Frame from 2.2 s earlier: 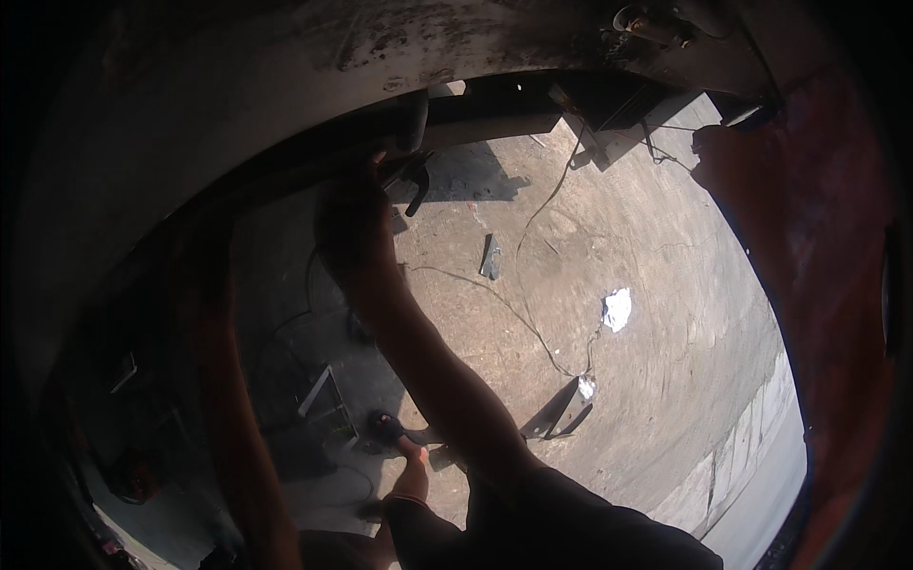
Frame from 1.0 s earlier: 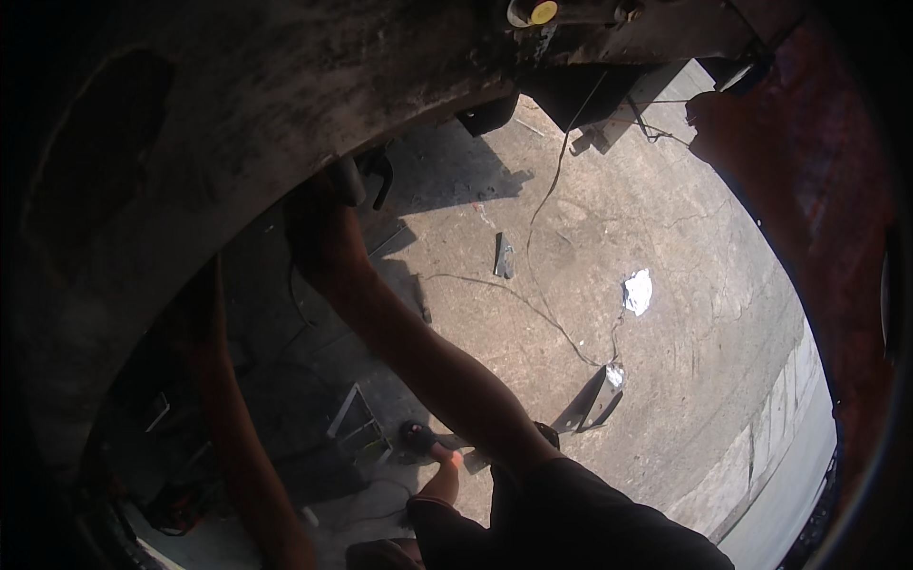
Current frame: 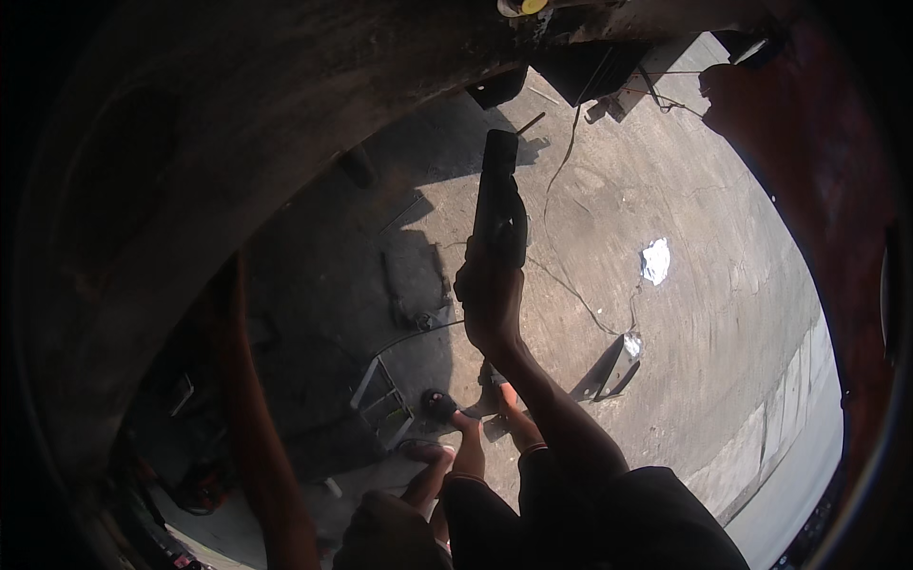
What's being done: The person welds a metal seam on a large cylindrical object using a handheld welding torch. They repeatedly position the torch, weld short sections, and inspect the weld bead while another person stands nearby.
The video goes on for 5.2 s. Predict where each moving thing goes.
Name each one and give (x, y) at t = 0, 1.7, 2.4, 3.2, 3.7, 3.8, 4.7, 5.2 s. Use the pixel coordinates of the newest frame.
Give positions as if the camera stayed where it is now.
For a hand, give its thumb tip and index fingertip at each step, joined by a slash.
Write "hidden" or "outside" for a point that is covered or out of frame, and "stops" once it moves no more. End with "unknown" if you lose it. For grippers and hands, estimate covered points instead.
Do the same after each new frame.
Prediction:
black welding torch (electrode holder): (498, 207) (461, 127) (442, 138) (469, 133) (464, 120) (442, 136) (465, 134) (462, 131)
right hand: (470, 243)/(474, 232) (444, 161)/(440, 144) (427, 166)/(436, 136) (466, 161)/(452, 150) (452, 161)/(454, 133) (442, 174)/(451, 133) (470, 180)/(469, 142) (466, 174)/(456, 151)

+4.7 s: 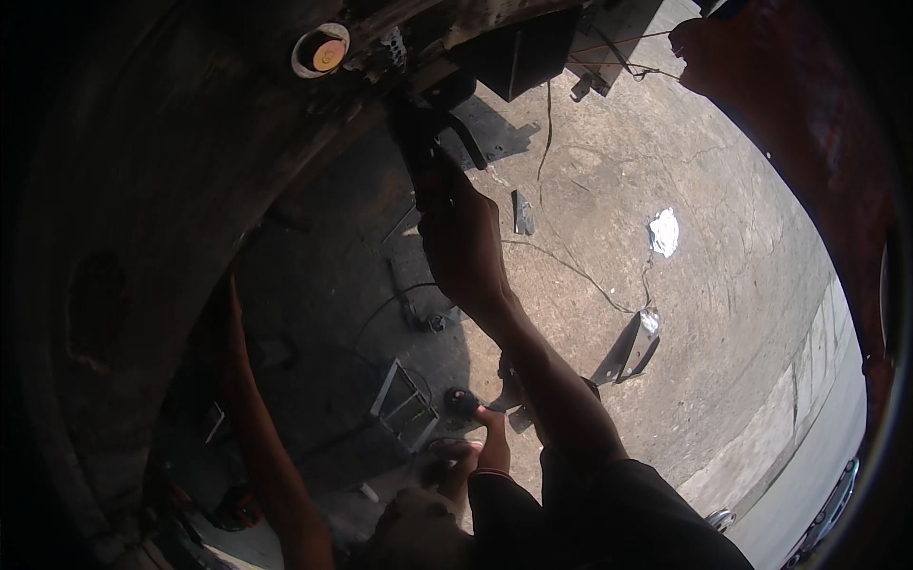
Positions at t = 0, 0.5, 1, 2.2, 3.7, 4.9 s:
right hand: (432, 190)/(426, 152) (421, 187)/(413, 164) (419, 175)/(426, 146) (427, 174)/(428, 149) (422, 184)/(430, 147) (430, 187)/(431, 163)

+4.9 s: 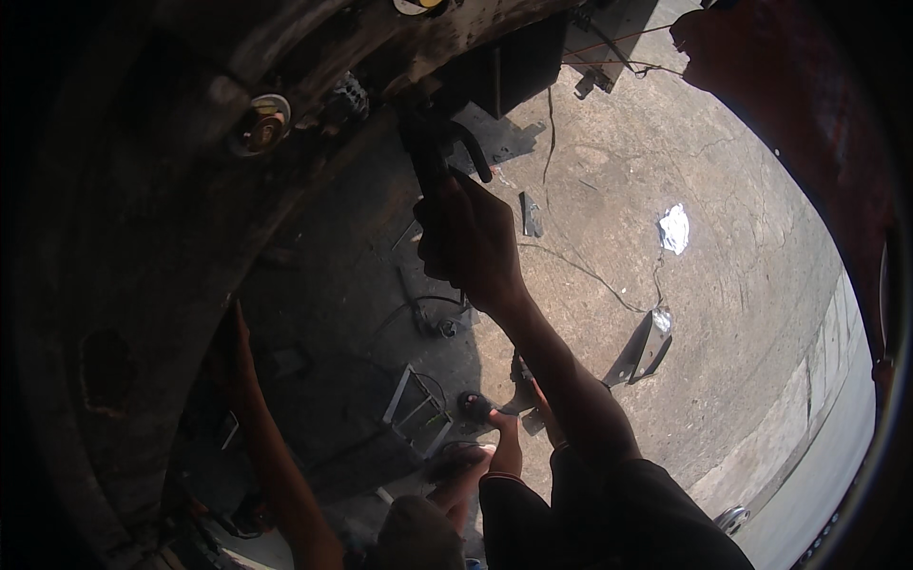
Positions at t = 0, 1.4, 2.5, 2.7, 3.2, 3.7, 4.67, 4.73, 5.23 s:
black welding torch (electrode holder): (428, 154) (410, 157) (410, 157) (425, 152) (411, 159) stops

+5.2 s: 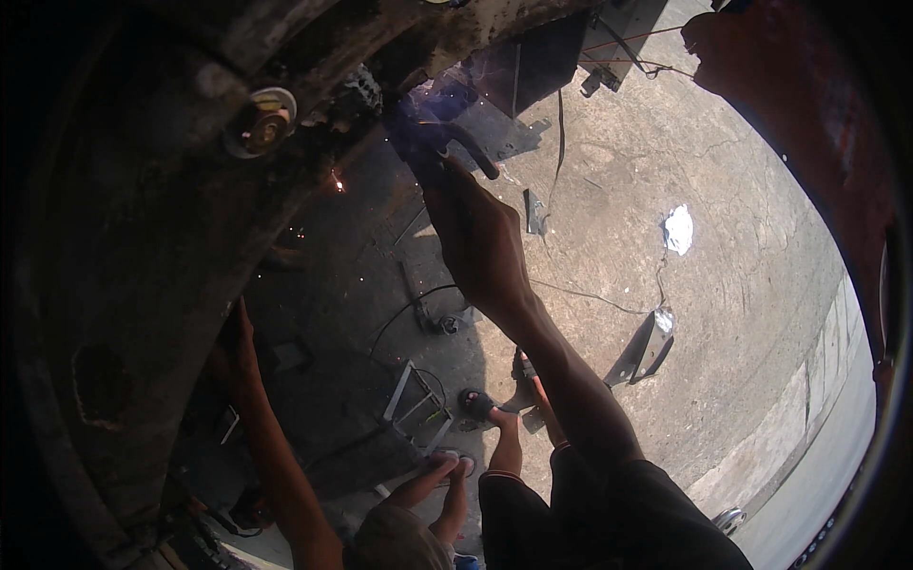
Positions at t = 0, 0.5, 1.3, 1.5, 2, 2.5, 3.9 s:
black welding torch (electrode holder): (422, 151) (422, 150) (408, 231) (426, 227) (439, 184) (446, 157) (453, 150)
right hand: (434, 198)/(436, 163) (435, 191)/(439, 154) (416, 280)/(433, 215) (434, 280)/(452, 222) (456, 243)/(471, 188) (459, 214)/(473, 160) (470, 198)/(472, 153)

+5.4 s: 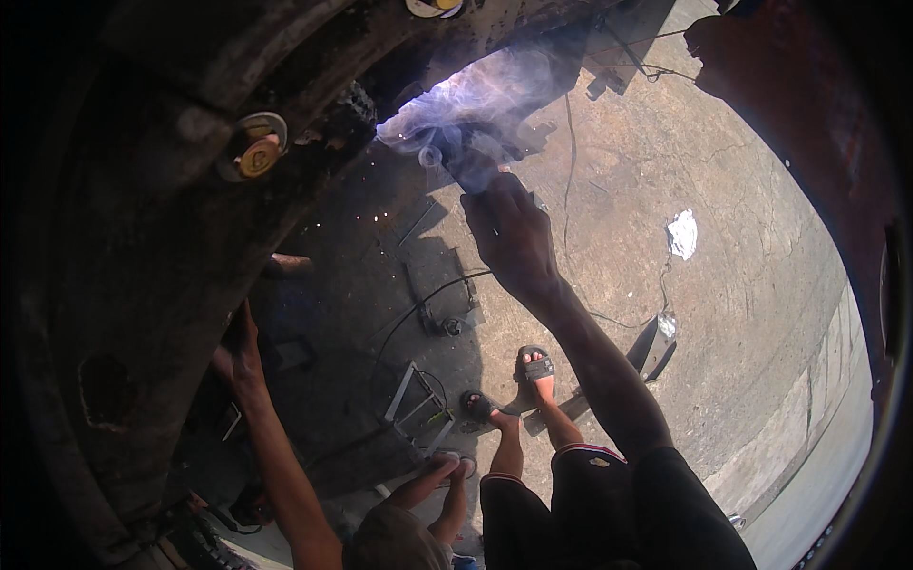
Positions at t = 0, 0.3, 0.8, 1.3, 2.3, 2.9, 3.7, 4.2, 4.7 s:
black welding torch (electrode holder): (462, 157) (465, 159) (470, 247) (532, 317) (527, 311) (445, 294) (324, 268) (298, 290) (274, 312)
left hand: (201, 311)/(208, 281) (200, 312)/(208, 281) (201, 319)/(208, 291) (206, 319)/(212, 292) (200, 305)/(214, 270) (222, 282)/(230, 257) (211, 303)/(227, 265) (221, 306)/(237, 265) (234, 307)/(249, 264)
right hand: (470, 202)/(471, 178) (472, 211)/(468, 198) (483, 299)/(493, 255) (530, 351)/(545, 321) (532, 341)/(533, 319) (321, 314)/(321, 312) (314, 317)/(309, 291) (293, 311)/(288, 288) (271, 323)/(268, 313)

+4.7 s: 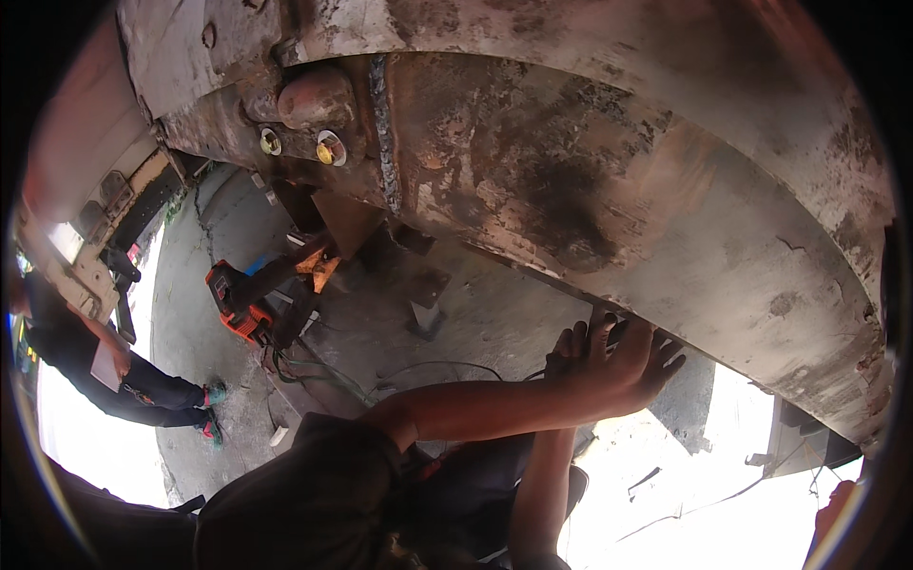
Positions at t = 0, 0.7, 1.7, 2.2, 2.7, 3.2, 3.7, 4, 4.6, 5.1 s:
black welding torch (electrode holder): (605, 338) (609, 334) (619, 334) (592, 353) (589, 411) (587, 370) (585, 314) (590, 310) (600, 305) (603, 302)
left hand: (635, 306)/(665, 308) (481, 255)/(488, 240) (489, 243)/(488, 224) (480, 247)/(479, 233) (481, 244)/(477, 217) (485, 267)/(483, 237) (480, 269)/(481, 254) (242, 505)/(278, 452) (247, 434)/(293, 465) (493, 223)/(495, 209)
right hand: (593, 337)/(595, 328) (605, 311)/(607, 316) (616, 307)/(614, 314) (577, 337)/(576, 353) (570, 396)/(571, 401) (568, 356)/(567, 356) (542, 303)/(544, 308) (554, 288)/(553, 293) (551, 306)/(592, 266) (613, 274)/(607, 269)

